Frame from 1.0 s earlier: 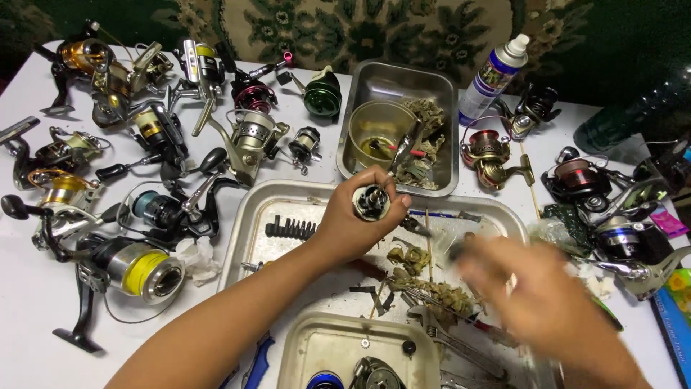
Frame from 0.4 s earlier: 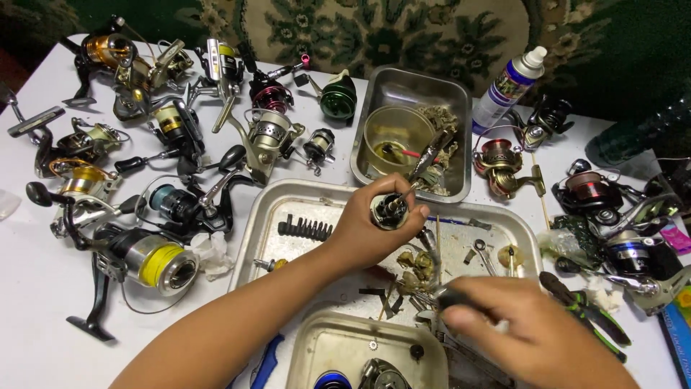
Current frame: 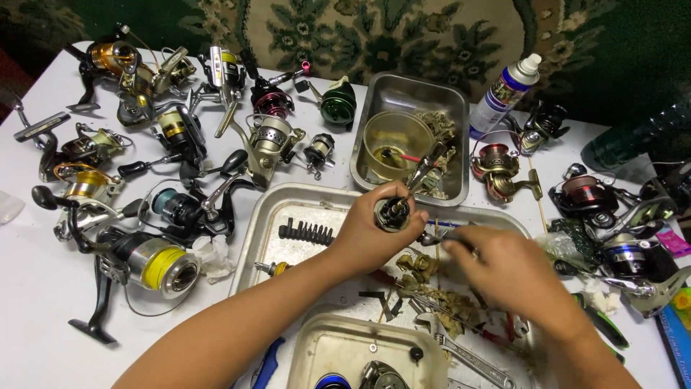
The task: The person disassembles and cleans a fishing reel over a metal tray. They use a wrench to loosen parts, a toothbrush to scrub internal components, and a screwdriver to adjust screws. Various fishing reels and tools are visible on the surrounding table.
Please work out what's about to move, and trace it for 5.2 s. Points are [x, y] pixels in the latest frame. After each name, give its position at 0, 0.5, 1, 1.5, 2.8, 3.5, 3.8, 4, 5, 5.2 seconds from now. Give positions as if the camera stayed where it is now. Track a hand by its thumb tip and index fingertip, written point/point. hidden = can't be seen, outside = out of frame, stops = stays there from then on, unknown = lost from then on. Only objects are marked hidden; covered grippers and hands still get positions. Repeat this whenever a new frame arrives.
partly disassembled fishing reel with crank handle: [395, 213] [394, 211] [392, 212] [398, 216] [396, 208] [393, 207] [397, 209] [388, 204] stops
left hand: [426, 215]/[411, 217] [425, 212]/[409, 214] [422, 210]/[407, 212] [430, 217]/[414, 217] [426, 211]/[413, 211] [423, 206]/[404, 207] [426, 208]/[410, 213] [419, 205]/[404, 207] [416, 198]/[402, 203] [412, 201]/[404, 200]
right hand: [447, 247]/[448, 246] [427, 277]/[426, 288] [433, 272]/[428, 282] [459, 236]/[457, 232] [496, 233]/[483, 227] [498, 233]/[482, 236] [484, 210]/[472, 212] [412, 296]/[434, 315] [443, 306]/[431, 295] [470, 220]/[463, 232]

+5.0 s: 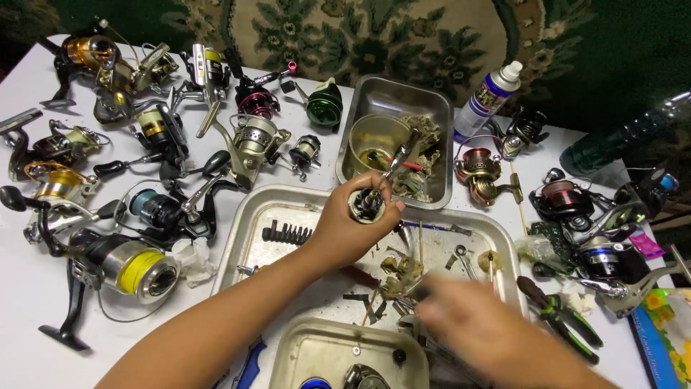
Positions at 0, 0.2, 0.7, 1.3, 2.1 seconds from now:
left hand: [399, 201]/[385, 206] [394, 205]/[387, 203] [398, 200]/[387, 206] [404, 205]/[387, 211] [410, 212]/[392, 217]
right hand: [424, 309]/[414, 297] [452, 223]/[445, 235] [462, 296]/[450, 293] [413, 276]/[419, 280] [414, 288]/[431, 298]

